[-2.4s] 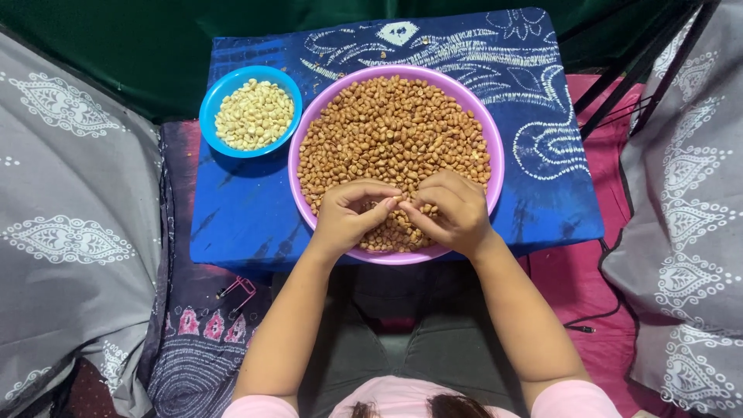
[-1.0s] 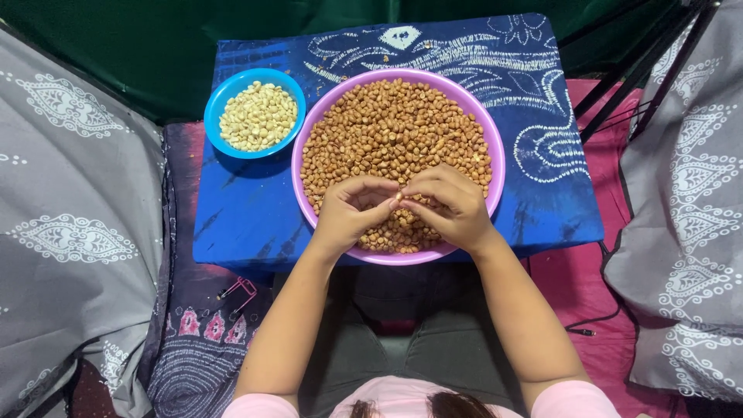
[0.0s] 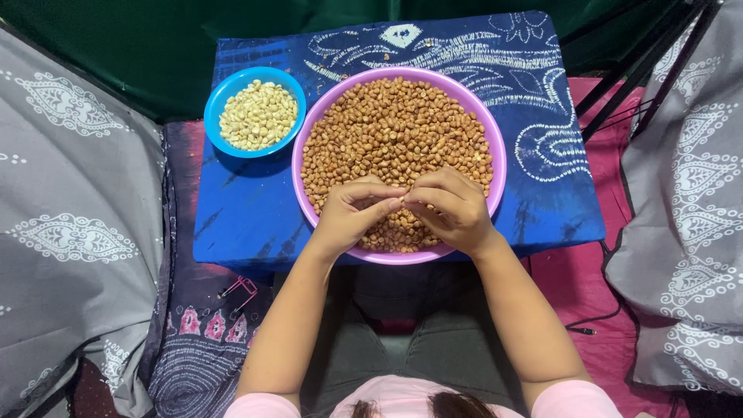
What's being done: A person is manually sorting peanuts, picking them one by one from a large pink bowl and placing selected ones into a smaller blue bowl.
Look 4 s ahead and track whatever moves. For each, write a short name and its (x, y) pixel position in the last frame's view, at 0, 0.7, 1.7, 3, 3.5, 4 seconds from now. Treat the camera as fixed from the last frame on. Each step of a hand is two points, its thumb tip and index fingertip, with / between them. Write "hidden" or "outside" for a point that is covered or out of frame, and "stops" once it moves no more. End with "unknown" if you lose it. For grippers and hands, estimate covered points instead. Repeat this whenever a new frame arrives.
left hand: (400, 204)/(403, 191) (400, 204)/(402, 187) (397, 197)/(397, 181) (395, 190)/(401, 178) (394, 192)/(397, 178) (402, 204)/(402, 188)
right hand: (407, 198)/(407, 200) (407, 196)/(402, 191) (408, 186)/(410, 189) (414, 180)/(419, 186) (405, 189)/(405, 186) (406, 193)/(409, 192)

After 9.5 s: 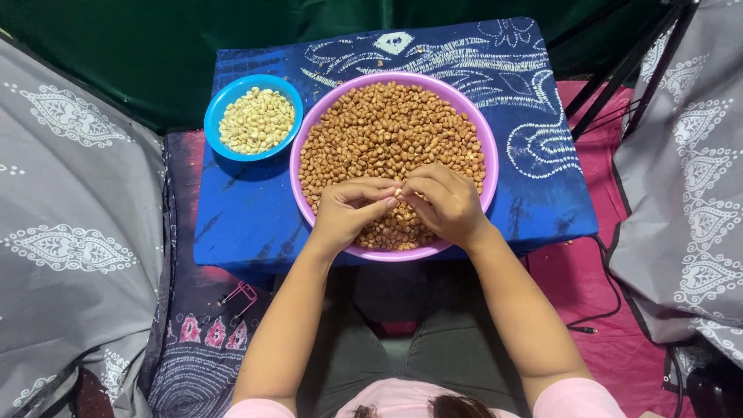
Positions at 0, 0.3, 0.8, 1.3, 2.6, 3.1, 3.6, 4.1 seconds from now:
left hand: (398, 207)/(395, 195) (396, 207)/(392, 196) (398, 208)/(392, 203) (396, 209)/(391, 204) (387, 189)/(393, 183) (393, 204)/(398, 186) stops

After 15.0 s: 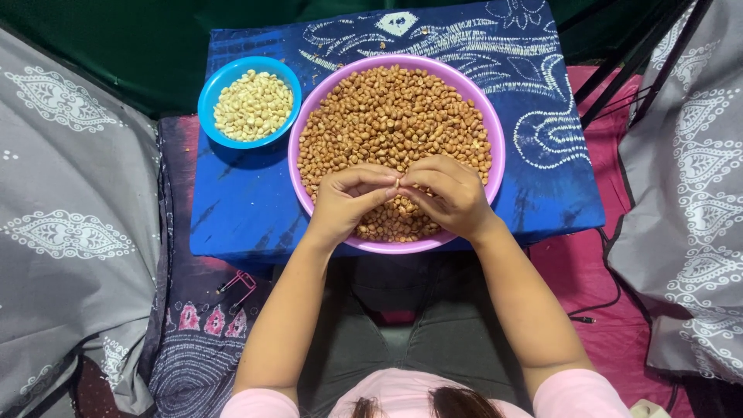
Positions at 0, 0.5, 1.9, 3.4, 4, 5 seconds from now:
left hand: (399, 194)/(394, 180) (401, 201)/(397, 188) (393, 192)/(398, 180) (395, 197)/(398, 186) (402, 208)/(397, 194) (395, 193)/(396, 177)
right hand: (402, 184)/(402, 181) (405, 186)/(409, 185) (402, 183)/(399, 181) (405, 185)/(404, 185) (403, 196)/(408, 196) (416, 190)/(413, 196)

